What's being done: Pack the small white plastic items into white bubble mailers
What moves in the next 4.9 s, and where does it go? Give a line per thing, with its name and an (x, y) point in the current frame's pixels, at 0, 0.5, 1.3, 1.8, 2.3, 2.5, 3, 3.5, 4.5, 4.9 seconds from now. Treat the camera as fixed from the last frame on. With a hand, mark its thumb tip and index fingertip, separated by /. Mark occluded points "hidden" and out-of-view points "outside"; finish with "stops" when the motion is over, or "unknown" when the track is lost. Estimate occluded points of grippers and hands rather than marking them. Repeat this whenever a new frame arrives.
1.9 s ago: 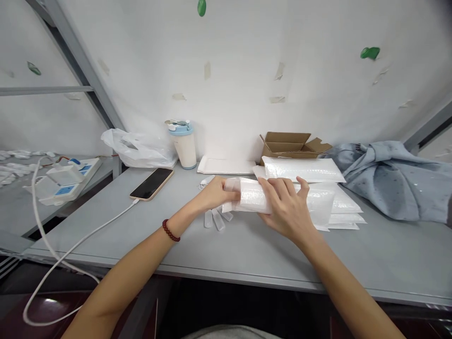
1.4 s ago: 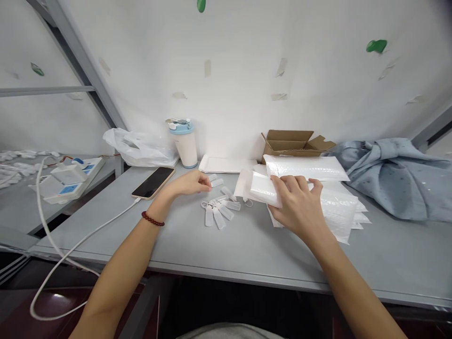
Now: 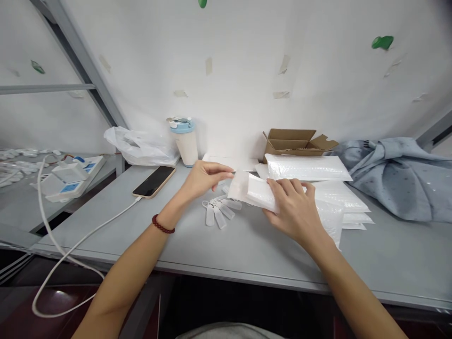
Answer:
small white plastic tag: (216, 181) (216, 181) (237, 177) hidden hidden hidden hidden hidden hidden hidden
small white plastic tag: (226, 190) (226, 190) (226, 190) (228, 191) (240, 177) (243, 181) hidden hidden hidden hidden
left hand: (231, 176)/(232, 175) (208, 180)/(208, 184) (234, 175)/(233, 175) (225, 193)/(231, 190) (238, 176)/(240, 172) (243, 185)/(243, 176) (235, 180)/(229, 182) (245, 192)/(248, 188) (237, 181)/(237, 180) (243, 181)/(241, 189)

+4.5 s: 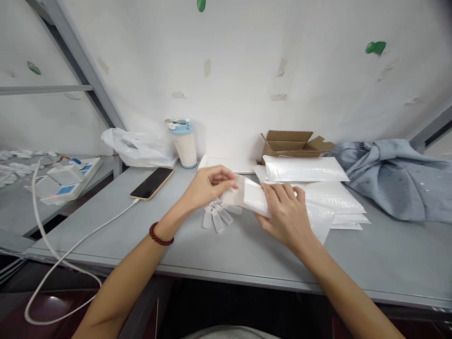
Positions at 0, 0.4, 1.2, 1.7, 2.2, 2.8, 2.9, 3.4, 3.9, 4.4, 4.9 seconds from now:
white bubble mailer: (280, 204) (277, 205) (293, 193) (331, 155) (326, 173) (321, 188) stops
white bubble mailer: (228, 164) (228, 164) (228, 164) (228, 164) (228, 164) (232, 164) (232, 165) (228, 163) (228, 166) (256, 171) (240, 178)
left hand: (235, 183)/(235, 181) (242, 182)/(239, 190) (241, 194)/(256, 184) (266, 168)/(257, 184) unknown
right hand: (262, 205)/(261, 187) (266, 205)/(259, 182) (281, 196)/(265, 183) (284, 191)/(288, 171) (270, 194)/(265, 179) (274, 191)/(275, 179) (277, 192)/(276, 180) (286, 194)/(271, 181) (269, 190)/(273, 168) (293, 186)/(271, 180) (273, 197)/(262, 179)

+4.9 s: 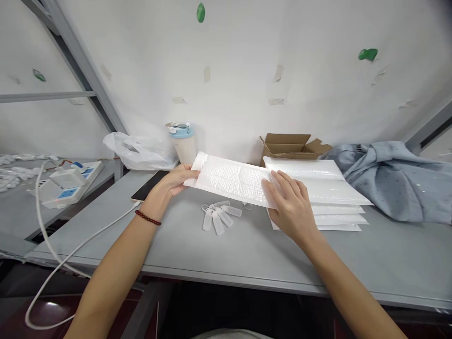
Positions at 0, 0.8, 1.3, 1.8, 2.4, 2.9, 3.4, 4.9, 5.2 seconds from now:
white bubble mailer: (239, 181) (259, 228) (270, 222) (273, 234) (269, 239) (265, 233) stops
small white plastic tag: hidden hidden hidden hidden (210, 172) (220, 179) hidden hidden hidden
small white plastic tag: (234, 211) (234, 211) (234, 211) (234, 211) (234, 211) (234, 211) (231, 211) (224, 194) hidden
left hand: (208, 177)/(209, 174) (224, 203)/(217, 207) (228, 201)/(227, 198) (250, 203)/(246, 204) (216, 182)/(218, 175) (216, 179)/(220, 179) (230, 213)/(233, 206) (226, 186)/(222, 187) (219, 179)/(218, 185)
right hand: (272, 199)/(261, 181) (244, 226)/(242, 194) (257, 206)/(257, 187) (254, 212)/(251, 194) (248, 222)/(243, 202) stops

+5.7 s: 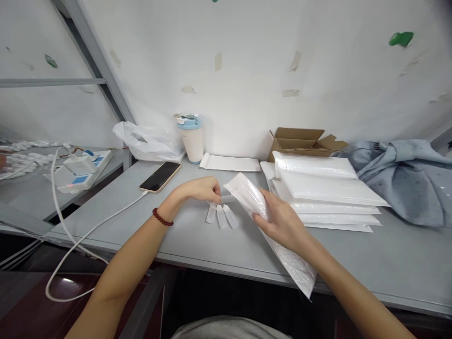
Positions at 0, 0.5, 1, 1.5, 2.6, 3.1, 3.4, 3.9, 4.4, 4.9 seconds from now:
white bubble mailer: (274, 229) (273, 230) (275, 234) (272, 230) (271, 233) (272, 231) (272, 229) (270, 235) (259, 229) (278, 268)
small white plastic tag: (231, 218) (221, 173) (229, 186) (233, 183) hidden hidden hidden hidden hidden hidden
left hand: (220, 203)/(216, 204) (208, 160)/(204, 165) (224, 179)/(222, 177) (237, 180)/(229, 178) (243, 175)/(241, 187) (247, 176)/(229, 196) (248, 180)/(238, 194) (248, 184)/(232, 196) (245, 185)/(244, 190) (236, 216)/(253, 195)
right hand: (255, 213)/(252, 196) (254, 214)/(250, 196) (254, 214)/(252, 193) (256, 212)/(253, 196) (269, 195)/(264, 194) (274, 192)/(268, 190) (273, 192)/(267, 190) (269, 195)/(262, 193) (269, 189)/(271, 184) (266, 193)/(261, 191)

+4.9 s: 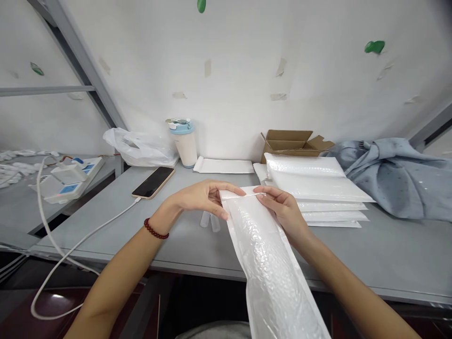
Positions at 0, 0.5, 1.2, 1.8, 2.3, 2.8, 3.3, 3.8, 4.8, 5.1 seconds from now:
white bubble mailer: (270, 268) (324, 170) (307, 162) stops
white bubble mailer: (224, 166) (224, 166) (224, 166) (230, 164) (217, 166) (248, 229) (266, 238) (265, 242) (266, 234) (266, 237)
pair of small white plastic tags: (210, 220) (210, 220) (210, 220) (210, 220) (210, 220) (210, 220) (210, 220) (210, 220) (217, 187) (216, 175)
left hand: (229, 219)/(245, 197) (264, 158)/(249, 173) (279, 154)/(270, 156) (218, 176)/(224, 170) (199, 165)/(210, 165) (214, 185)/(233, 178) (230, 196)/(233, 195) (236, 199)/(237, 193) (221, 177)/(218, 169) (217, 164)/(212, 160)
right hand: (258, 195)/(254, 193) (260, 190)/(253, 208) (253, 196)/(248, 200) (250, 199)/(246, 198) (250, 200)/(247, 194) (249, 204)/(245, 190) (236, 216)/(241, 189) (239, 227)/(240, 188) (248, 218)/(248, 186) (248, 219)/(247, 187)

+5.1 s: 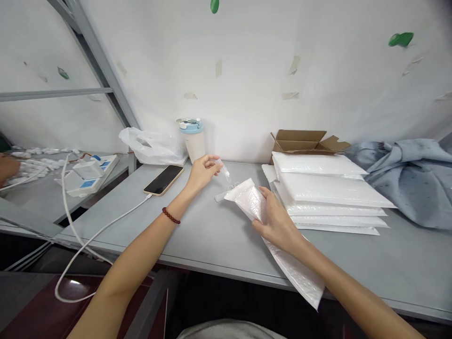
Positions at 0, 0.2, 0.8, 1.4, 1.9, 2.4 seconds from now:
small white plastic tag: (220, 197) (220, 197) (226, 194) (232, 191) (235, 190) hidden
left hand: (225, 163)/(221, 159) (233, 168)/(226, 164) (238, 186)/(235, 196) (226, 196)/(229, 189) (235, 189)/(233, 191) (236, 209)/(240, 216)

